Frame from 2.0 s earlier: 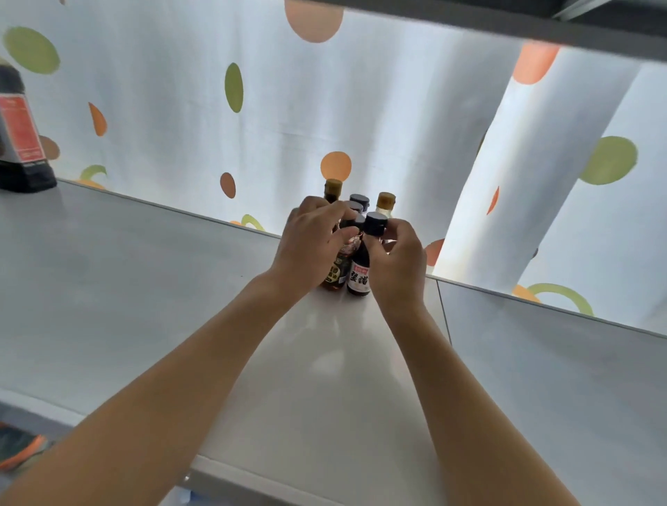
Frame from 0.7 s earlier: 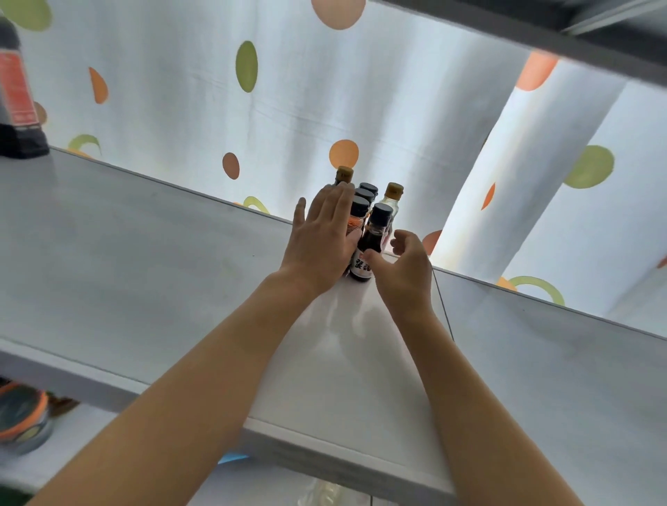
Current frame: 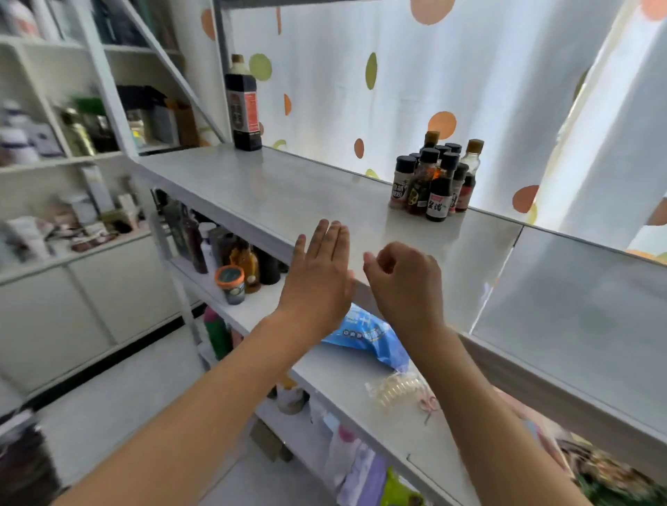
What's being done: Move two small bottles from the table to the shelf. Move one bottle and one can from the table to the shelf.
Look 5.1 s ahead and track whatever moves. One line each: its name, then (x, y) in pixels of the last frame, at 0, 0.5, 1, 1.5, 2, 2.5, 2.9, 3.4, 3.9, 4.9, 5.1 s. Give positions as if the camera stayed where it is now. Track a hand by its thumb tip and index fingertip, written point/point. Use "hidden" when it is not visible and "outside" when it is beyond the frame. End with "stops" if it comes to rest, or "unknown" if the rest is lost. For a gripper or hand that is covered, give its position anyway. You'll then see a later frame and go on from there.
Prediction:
small orange oil bottle with black cap: hidden hidden hidden hidden hidden hidden hidden hidden hidden (121, 380) (220, 320)
green-labelled can with black lid: hidden hidden hidden hidden hidden hidden hidden hidden hidden (183, 355) (280, 304)
left hand: (350, 264)/(341, 218) (39, 456)/outside unknown
right hand: (366, 254)/(374, 272) (103, 412)/(122, 338) unknown

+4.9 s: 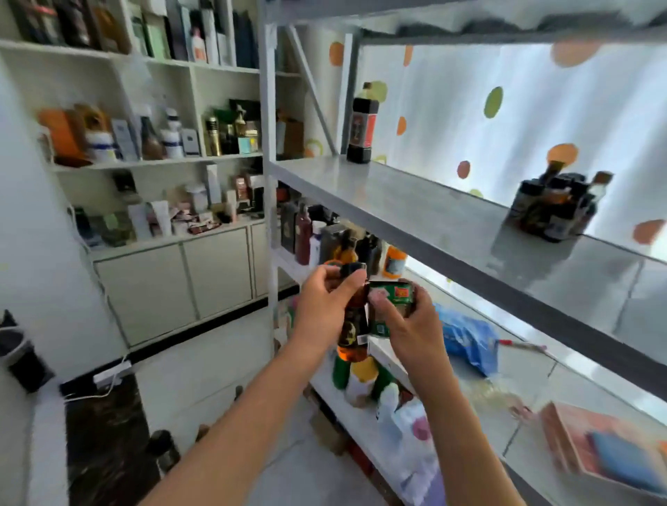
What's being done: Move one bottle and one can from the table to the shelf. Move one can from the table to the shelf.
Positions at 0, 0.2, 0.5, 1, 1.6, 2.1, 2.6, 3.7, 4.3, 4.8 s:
small orange oil bottle with black cap: (353, 316) (428, 286) (484, 243) (492, 201) (507, 199) stops
green-labelled can with black lid: (390, 308) (467, 282) (532, 244) (529, 213) (526, 216) (526, 217) (524, 214) (529, 220) stops
left hand: (363, 268)/(350, 271) (444, 243)/(425, 243) (502, 206)/(491, 199) (511, 175)/(508, 173) (526, 189)/(526, 177) (502, 221)/(509, 203) (502, 219)/(507, 203) (470, 237)/(470, 229) (330, 313)/(320, 295) outside
right hand: (374, 293)/(386, 287) (444, 267)/(471, 259) (515, 230)/(531, 226) (524, 202)/(542, 208) (519, 216)/(537, 207) (519, 221)/(547, 214) (517, 220)/(543, 213) (505, 254)/(499, 246) (361, 322)/(354, 289) outside

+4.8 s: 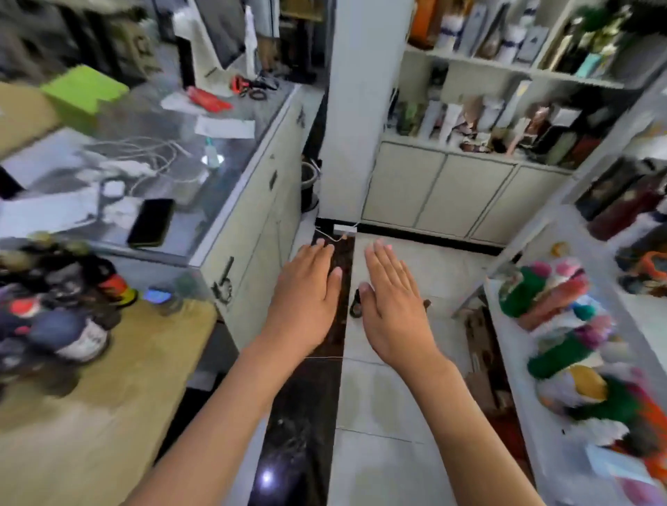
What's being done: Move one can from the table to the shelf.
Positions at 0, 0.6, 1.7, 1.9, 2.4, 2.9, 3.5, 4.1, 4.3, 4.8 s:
blue-labelled can: (162, 300) (162, 300) (143, 307) (142, 309) (148, 275) (340, 244) outside outside outside outside
left hand: (337, 266)/(329, 241) (100, 318)/(97, 306) (88, 293)/(88, 293) (93, 297)/(91, 293) (79, 278)/(82, 259) (289, 240)/(298, 217) outside outside outside outside
right hand: (365, 281)/(369, 244) (134, 325)/(141, 303) (139, 316)/(145, 296) (135, 321)/(146, 305) (139, 266)/(155, 255) (360, 239)/(348, 215) outside outside outside outside

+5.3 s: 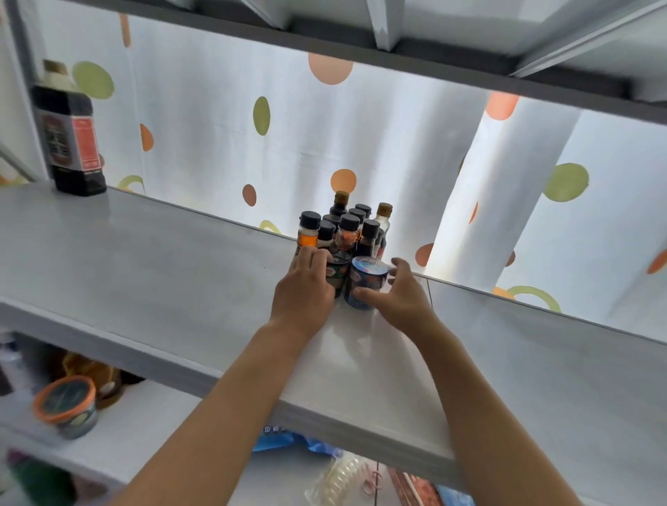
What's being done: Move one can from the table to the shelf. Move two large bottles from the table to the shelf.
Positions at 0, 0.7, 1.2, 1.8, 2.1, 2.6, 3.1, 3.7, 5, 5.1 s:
left hand: (323, 282)/(327, 258) outside/(76, 473) unknown
right hand: (357, 291)/(387, 262) (208, 464)/(186, 382) unknown

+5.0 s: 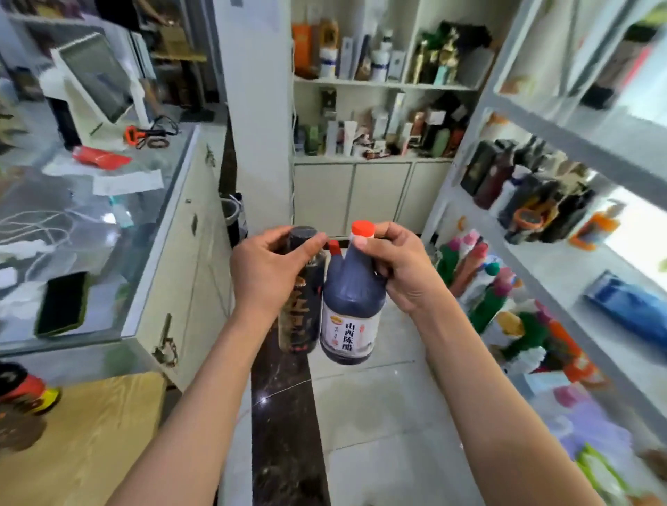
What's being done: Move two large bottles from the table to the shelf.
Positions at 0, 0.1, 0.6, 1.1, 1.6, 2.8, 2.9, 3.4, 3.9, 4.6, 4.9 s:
tall dark sauce bottle with grey cap: (301, 292) (363, 266) (554, 173) (603, 122) (615, 81) (623, 93) (623, 94) (625, 84) (643, 79) stops
vinegar jug with red cap and handle: (352, 299) (410, 278) (603, 189) (655, 126) (643, 92) (656, 94) (657, 95) (653, 87) outside stops
left hand: (325, 233)/(313, 232) (395, 208)/(378, 208) (615, 107)/(588, 122) outside/(646, 73) outside/(656, 37) (606, 126)/(597, 106) (607, 125)/(599, 107) (607, 113)/(608, 98) (629, 108)/(629, 98) (629, 103)/(620, 99) (620, 113)/(612, 110)
right hand: (350, 245)/(361, 236) (414, 222)/(424, 215) (634, 118)/(644, 119) outside outside (627, 112)/outside (622, 117)/(664, 102) (629, 108)/(658, 98) (647, 104)/outside (650, 101)/outside (644, 112)/(663, 104)

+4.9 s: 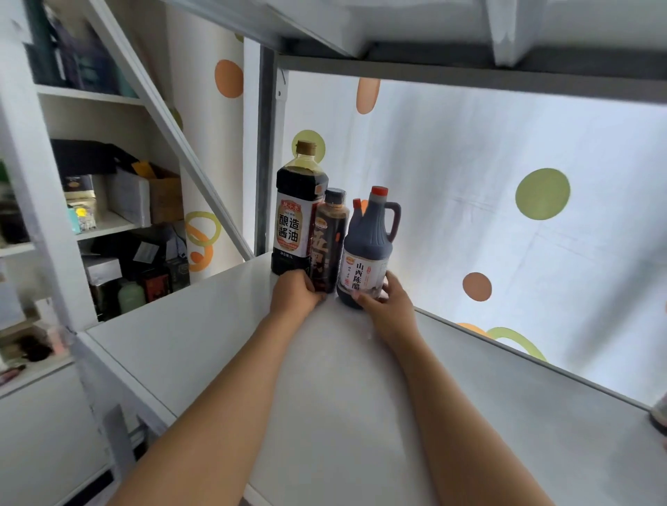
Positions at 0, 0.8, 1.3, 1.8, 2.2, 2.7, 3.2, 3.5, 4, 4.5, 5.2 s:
left hand: (326, 294)/(314, 291) (292, 416)/(290, 370) outside unknown
right hand: (354, 296)/(369, 276) (316, 436)/(338, 390) outside unknown

